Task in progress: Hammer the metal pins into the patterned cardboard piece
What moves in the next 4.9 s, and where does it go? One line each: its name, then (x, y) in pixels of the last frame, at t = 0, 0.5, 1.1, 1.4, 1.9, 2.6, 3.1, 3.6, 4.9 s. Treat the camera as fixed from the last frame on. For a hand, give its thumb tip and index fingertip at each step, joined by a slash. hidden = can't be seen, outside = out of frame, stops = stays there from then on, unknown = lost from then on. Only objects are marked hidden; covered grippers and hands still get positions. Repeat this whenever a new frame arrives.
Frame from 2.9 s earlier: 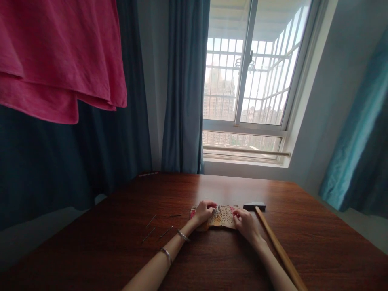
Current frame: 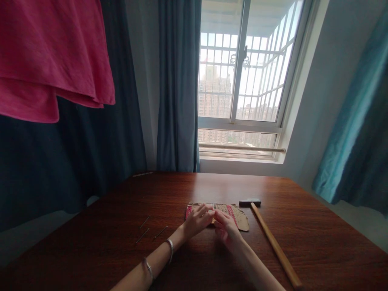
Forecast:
thin metal pin: (214, 213) (228, 202) (221, 201) (220, 204) stops
left hand: (210, 217)/(215, 215) (204, 205)/(208, 193) (209, 209)/(217, 197) (210, 210)/(217, 198) (209, 208)/(217, 201) (210, 207)/(217, 203) (210, 207)/(217, 203) (215, 208)/(218, 201) (217, 207)/(219, 204)
right hand: (217, 211)/(213, 212) (226, 204)/(226, 205) (221, 202)/(220, 204) (221, 204)/(218, 204) (221, 205)/(217, 205) (221, 205)/(217, 207) stops

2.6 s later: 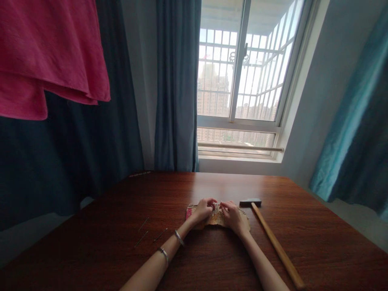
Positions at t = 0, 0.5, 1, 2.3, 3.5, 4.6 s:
left hand: (211, 208)/(217, 204) (211, 208)/(218, 204) (216, 208)/(219, 202) stops
right hand: (222, 206)/(218, 208) (222, 207)/(218, 209) (222, 207)/(218, 208) (223, 207)/(220, 210) (223, 208)/(220, 211) (263, 221)/(265, 224)

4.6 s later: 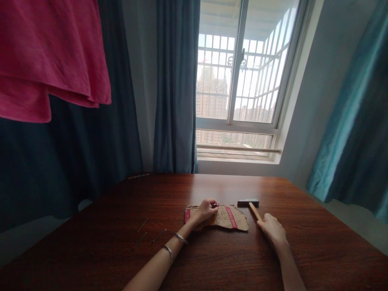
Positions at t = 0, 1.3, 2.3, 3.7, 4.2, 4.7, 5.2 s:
wooden-handled hammer: (263, 226) (244, 216) (244, 226) (239, 225) stops
right hand: (260, 221)/(263, 224) (240, 213)/(240, 214) (237, 219)/(236, 219) (231, 211)/(229, 212) (231, 212)/(229, 215) (231, 213)/(228, 214) (230, 214)/(226, 212)

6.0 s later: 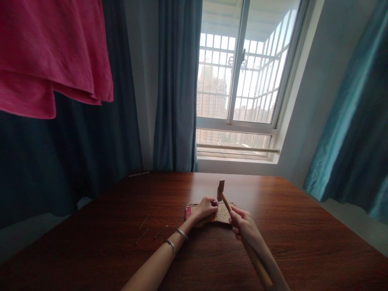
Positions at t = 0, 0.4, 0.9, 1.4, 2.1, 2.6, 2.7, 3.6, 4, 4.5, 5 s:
wooden-handled hammer: (237, 222) (236, 224) (237, 223) (236, 222) (237, 221) (238, 224) (239, 225) (264, 224) (263, 225) (264, 226) (268, 234)
left hand: (216, 208)/(218, 208) (217, 207)/(218, 207) (218, 206)/(218, 207) (218, 206)/(217, 207) (218, 206)/(217, 207) (218, 206)/(218, 206) (217, 206)/(220, 204) (208, 199)/(215, 195) stops
right hand: (230, 210)/(227, 207) (230, 212)/(227, 207) (231, 211)/(227, 206) (230, 211)/(226, 207) (232, 210)/(228, 205) (233, 212)/(230, 206) (233, 214)/(231, 207) (264, 226)/(258, 215) (264, 226)/(258, 220) (261, 226)/(259, 222) (230, 204)/(231, 209)

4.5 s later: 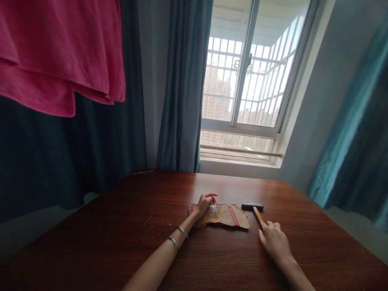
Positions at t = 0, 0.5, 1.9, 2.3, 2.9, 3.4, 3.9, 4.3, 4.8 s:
thin metal pin: (164, 230) (164, 230) (169, 227) (171, 227) (186, 218) (208, 223) (210, 215) stops
left hand: (211, 201)/(218, 197) (211, 201)/(217, 197) (168, 226)/(166, 227) (169, 228)/(169, 231) (184, 218)/(183, 219) (208, 227)/(206, 226) (209, 217)/(209, 220) (209, 212)/(209, 215) (212, 214)/(211, 216)
right hand: (263, 229)/(261, 225) (232, 205)/(233, 210) (232, 210)/(230, 210) (232, 211)/(230, 211) (231, 211)/(228, 212) (209, 223)/(210, 230) (212, 217)/(210, 222) (213, 217)/(208, 220) (212, 217)/(210, 218)

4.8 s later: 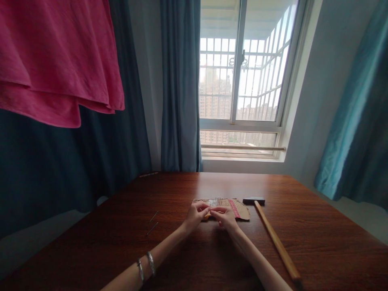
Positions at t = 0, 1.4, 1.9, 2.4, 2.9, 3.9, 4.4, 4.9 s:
wooden-handled hammer: (270, 229) (270, 229) (270, 229) (270, 229) (270, 229) (270, 229) (269, 225) (264, 216)
thin metal pin: (210, 208) (225, 197) stops
left hand: (211, 208)/(210, 211) (218, 203)/(221, 187) (217, 204)/(221, 188) (216, 204)/(220, 188) (222, 201)/(224, 194) (223, 199)/(224, 200) stops
right hand: (211, 211)/(209, 212) (226, 196)/(225, 198) (225, 198)/(224, 200) (224, 199)/(223, 202) (225, 200)/(222, 201) (227, 201)/(225, 199) (262, 219)/(267, 217) (253, 201)/(256, 207)

